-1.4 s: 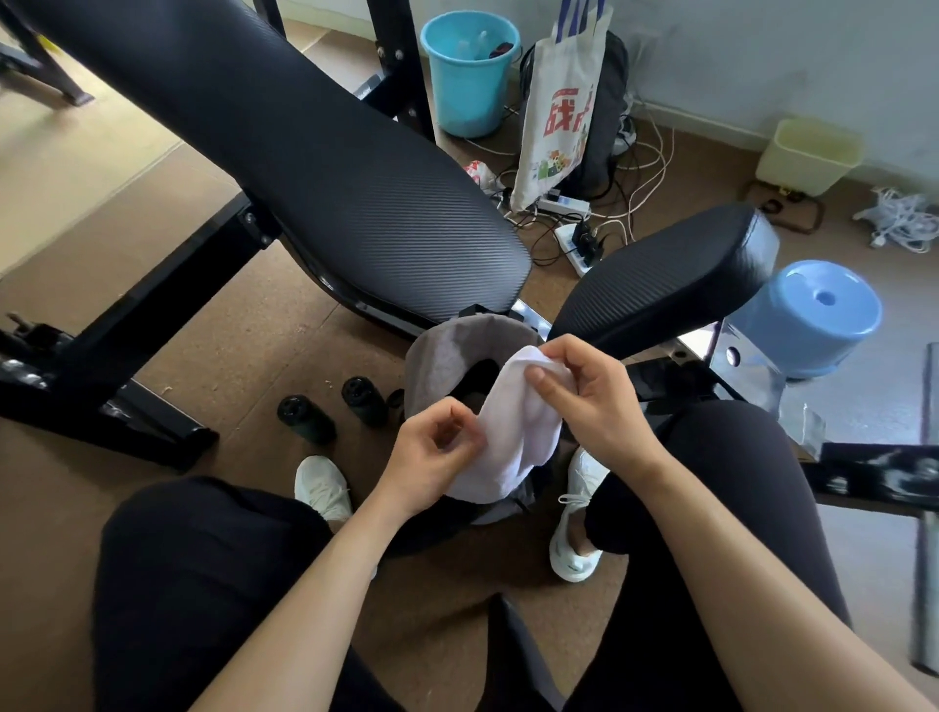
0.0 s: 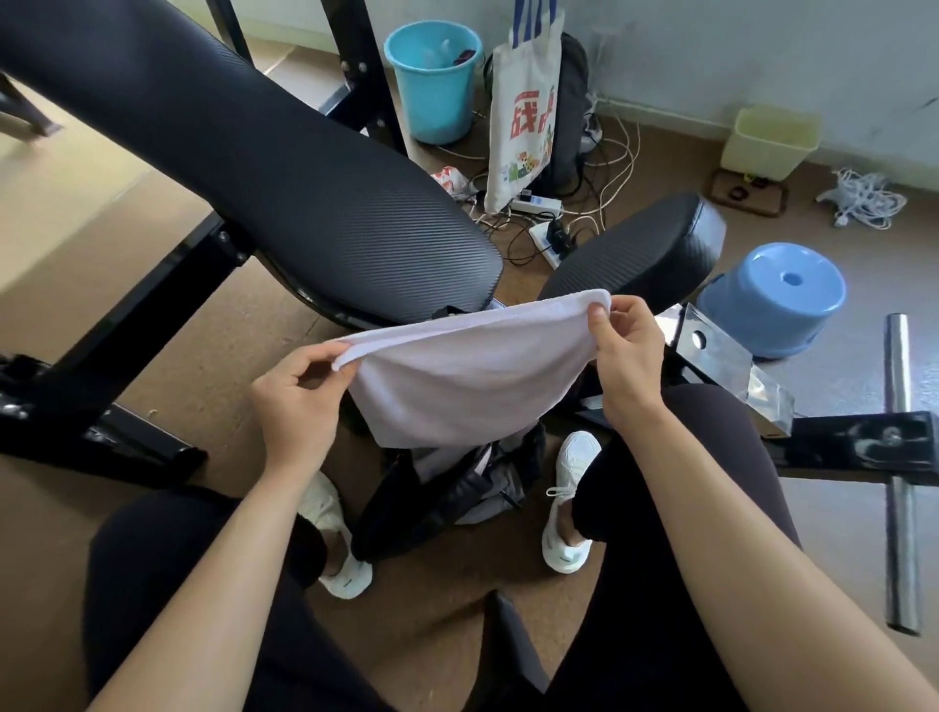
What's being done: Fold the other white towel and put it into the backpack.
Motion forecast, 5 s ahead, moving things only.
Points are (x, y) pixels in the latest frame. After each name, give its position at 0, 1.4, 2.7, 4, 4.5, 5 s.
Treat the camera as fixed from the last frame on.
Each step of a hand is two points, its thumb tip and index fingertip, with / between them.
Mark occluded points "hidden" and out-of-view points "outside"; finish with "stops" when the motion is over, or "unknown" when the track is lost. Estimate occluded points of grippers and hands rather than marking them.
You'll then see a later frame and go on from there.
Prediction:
white towel: (469, 374) (446, 404) (477, 404) (518, 386) (528, 398) (539, 409)
left hand: (351, 358)/(345, 346) (469, 419)/(443, 389) (475, 401)/(458, 368) (449, 455)/(448, 413) (473, 448)/(465, 401) (488, 455)/(481, 409)
right hand: (596, 303)/(595, 308) (466, 400)/(450, 402) (496, 362)/(501, 359) (565, 352)/(555, 345) (568, 366)/(566, 364) (577, 386)/(575, 380)

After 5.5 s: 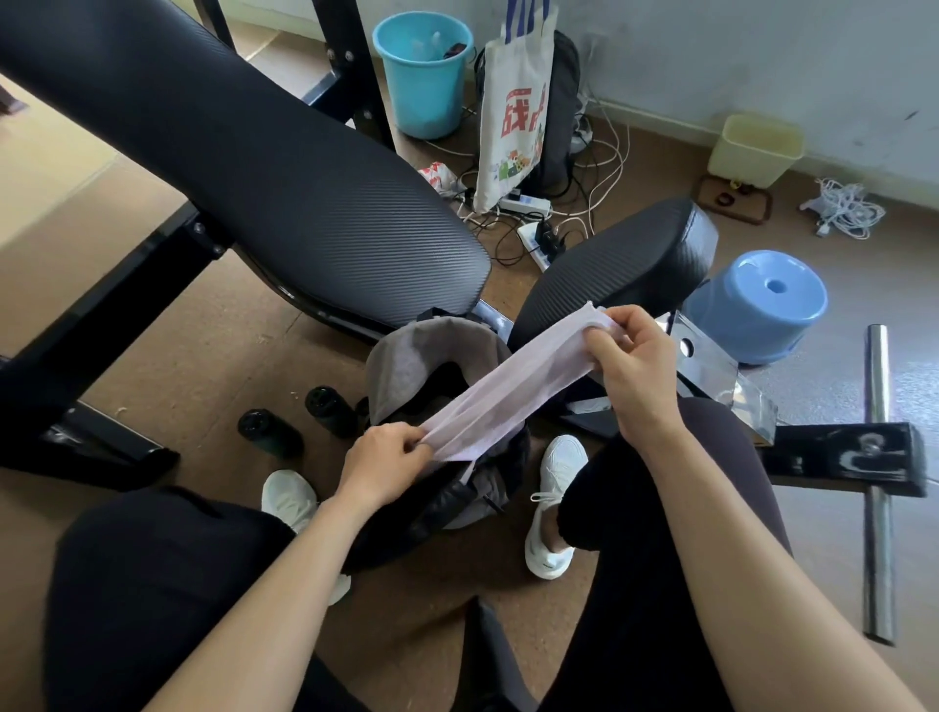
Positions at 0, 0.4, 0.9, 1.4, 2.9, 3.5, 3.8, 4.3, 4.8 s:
white towel: (514, 386) (462, 397) (469, 417) (449, 432) (446, 403) (475, 397) (481, 398) (465, 434) (408, 441)
grey and black backpack: (440, 426) (440, 426) (440, 426) (440, 426) (440, 426) (440, 426) (440, 426) (440, 426) (394, 399)
left hand: (426, 441)/(431, 441) (335, 399)/(339, 422) (362, 383)/(371, 387) (407, 398)/(392, 373) (435, 409)/(404, 378) (435, 428)/(464, 381) (458, 456)/(477, 402) (478, 450)/(472, 390) (402, 462)/(422, 419)
right hand: (589, 335)/(587, 333) (566, 325)/(571, 340) (564, 336)/(567, 361) (482, 364)/(493, 383) (455, 413)/(443, 371) (469, 351)/(465, 370) (494, 372)/(484, 364) (466, 392)/(459, 353) (471, 370)/(460, 337)

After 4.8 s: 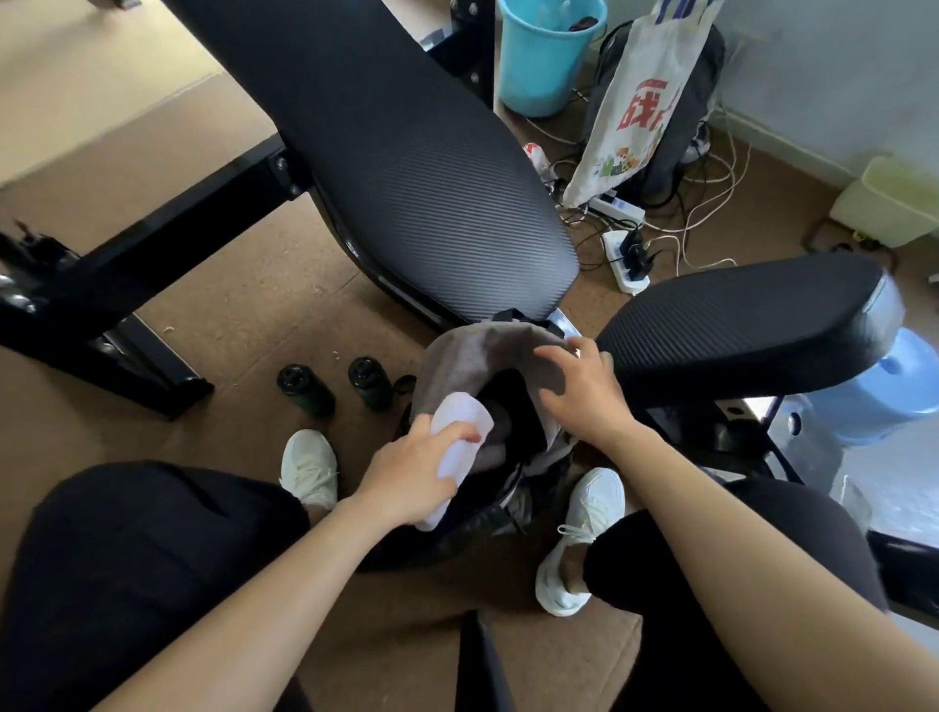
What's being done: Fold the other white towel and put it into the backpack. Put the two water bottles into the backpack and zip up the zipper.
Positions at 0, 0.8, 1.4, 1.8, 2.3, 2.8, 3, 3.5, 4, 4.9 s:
white towel: (453, 448) (490, 461) (472, 478) (490, 471) (467, 478) stops
grey and black backpack: (481, 433) (487, 420) (487, 423) (488, 422) (474, 435) (455, 436) (457, 434) (458, 436) (457, 438) (484, 462)
dark green water bottle: (371, 383) (371, 383) (371, 383) (371, 383) (371, 383) (371, 383) (371, 378) (376, 389) (380, 383) (400, 390)
left hand: (447, 475)/(478, 434) (483, 482)/(499, 469) (443, 492)/(460, 454) (466, 486)/(493, 449) (455, 453)/(461, 452) (366, 388)/(359, 370) (369, 393)/(366, 350) (380, 403)/(374, 368) (383, 371)/(368, 347) (410, 423)/(406, 425)
right hand: (544, 392)/(538, 352) (543, 379)/(542, 334) (541, 378)/(541, 333) (539, 378)/(539, 334) (534, 360)/(541, 347) (441, 412)/(426, 378) (447, 419)/(437, 387) (452, 414)/(449, 391) (367, 394)/(365, 316) (406, 389)/(387, 349)

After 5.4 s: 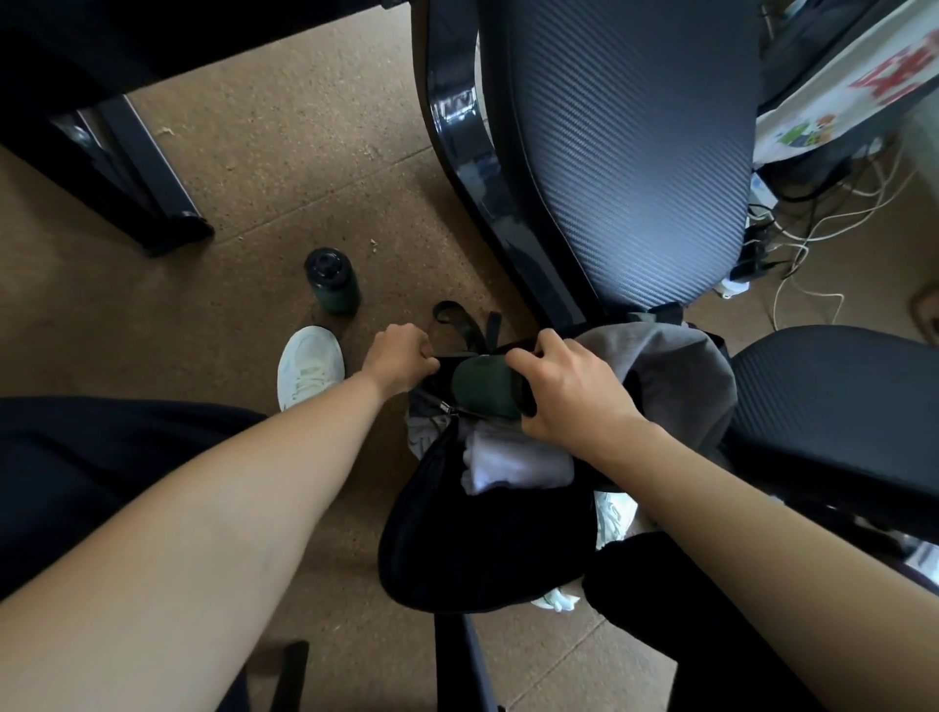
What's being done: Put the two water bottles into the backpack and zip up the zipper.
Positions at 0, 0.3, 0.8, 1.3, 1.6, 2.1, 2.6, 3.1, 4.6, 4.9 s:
grey and black backpack: (536, 455) (537, 461) (541, 463) (544, 456) (552, 454) (558, 457) (564, 458) (564, 460) (560, 454) (567, 460)
dark green water bottle: (491, 386) (471, 383) (459, 383) (456, 379) (467, 379) (472, 367) (472, 376) (460, 383) (450, 381) (450, 381)
dark green water bottle: (333, 282) (333, 282) (333, 282) (333, 282) (333, 282) (333, 282) (333, 282) (333, 282) (346, 303) (378, 296)
left hand: (434, 359)/(431, 360) (430, 369)/(430, 373) (429, 363)/(431, 365) (427, 367)/(431, 364) (445, 384)/(458, 334) (476, 400)/(486, 338) (471, 404)/(492, 352) (448, 410)/(476, 356) (345, 320)/(350, 279) (416, 304)/(401, 252)
right hand: (538, 417)/(522, 376) (485, 401)/(501, 362) (467, 391)/(492, 375) (440, 408)/(484, 326) (517, 423)/(551, 433) (545, 376)/(548, 381) (553, 367)/(552, 370) (551, 368)/(549, 373) (531, 363)/(528, 369) (529, 376)/(525, 394)

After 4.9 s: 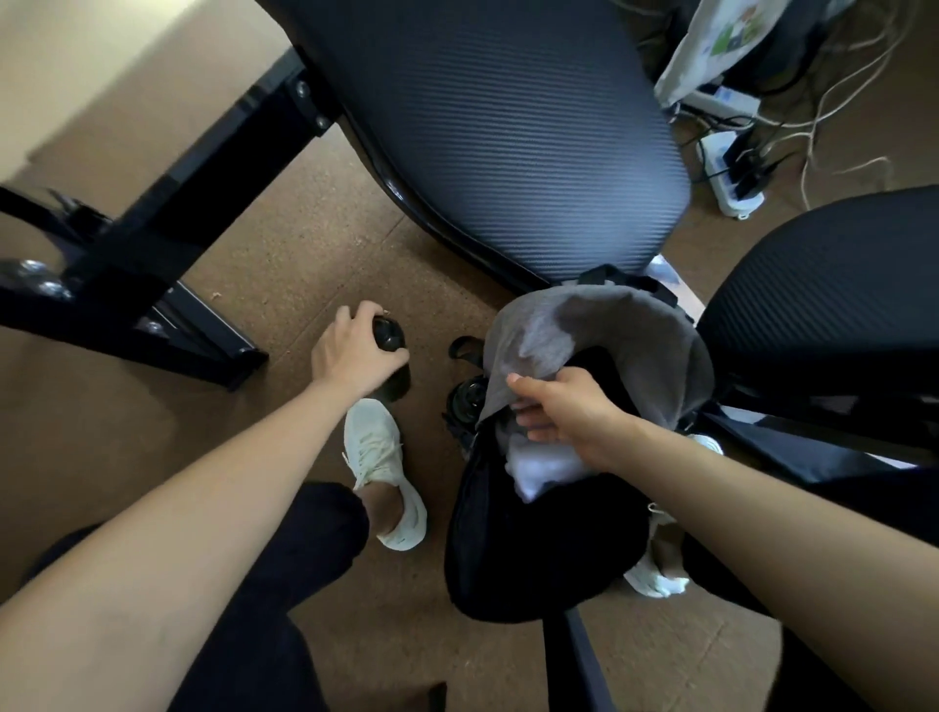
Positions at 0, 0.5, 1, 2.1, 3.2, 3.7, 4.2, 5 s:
grey and black backpack: (572, 440) (594, 498) (575, 441) (535, 445) (505, 446) (492, 442) stops
dark green water bottle: (386, 357) (592, 416) (773, 452) (686, 425) (639, 431) (617, 419) (665, 416) (639, 434)
left hand: (408, 352)/(382, 316) (649, 473)/(618, 378) (675, 444)/(636, 437) (570, 428)/(565, 445) (638, 457)/(666, 387) (620, 446)/(641, 377) (673, 446)/(683, 374) (637, 443)/(659, 401)
right hand: (507, 378)/(514, 394) (557, 485)/(597, 364) (748, 450)/(797, 407) (670, 420)/(714, 392) (659, 456)/(660, 452) (629, 443)/(629, 441) (642, 441)/(639, 437) (644, 453)/(636, 425)

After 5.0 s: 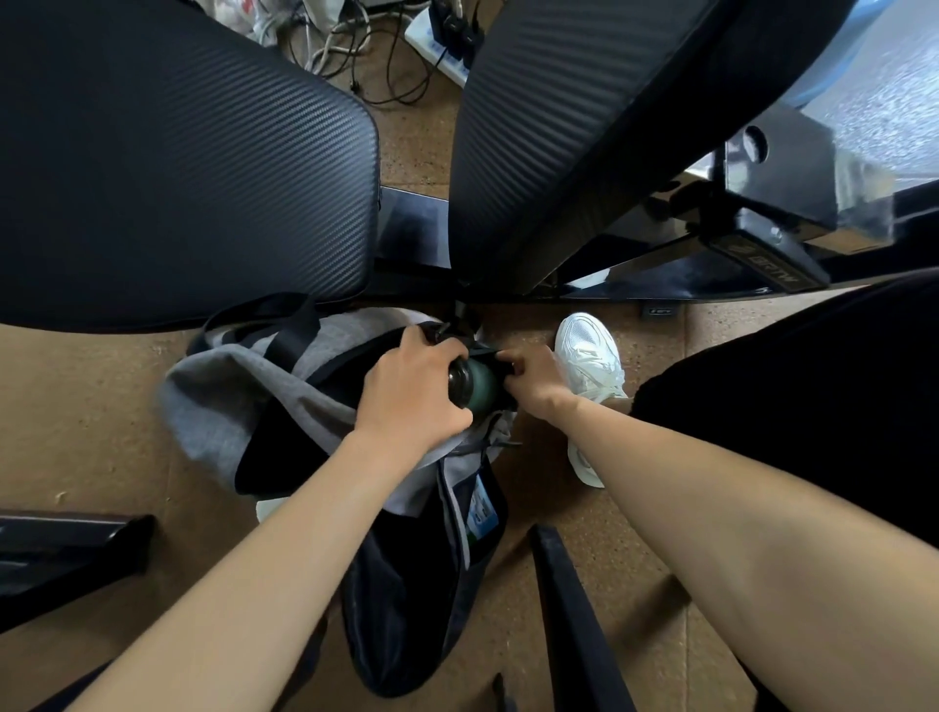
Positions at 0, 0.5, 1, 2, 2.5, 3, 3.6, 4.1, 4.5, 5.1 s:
grey and black backpack: (381, 462) (378, 456) (383, 443) (354, 468) (336, 477) (310, 476) (298, 487) (313, 469) stops
dark green water bottle: (472, 385) (471, 371) (489, 367) (486, 375) (466, 365) (452, 371) (464, 377) (471, 391) stops
left hand: (465, 402)/(464, 346) (472, 394)/(446, 347) (473, 397)/(489, 335) (402, 400)/(407, 410) (397, 366)/(400, 406) (353, 374)/(368, 392) (353, 371)/(355, 410) (366, 365)/(374, 406) (348, 359)/(362, 390) (369, 365)/(378, 396)
right hand: (514, 381)/(496, 358) (517, 372)/(494, 340) (518, 379)/(505, 344) (496, 402)/(474, 335) (479, 397)/(457, 345) (448, 401)/(454, 349) (470, 409)/(475, 354) (481, 427)/(464, 361) (471, 422)/(466, 366) (484, 423)/(478, 373)

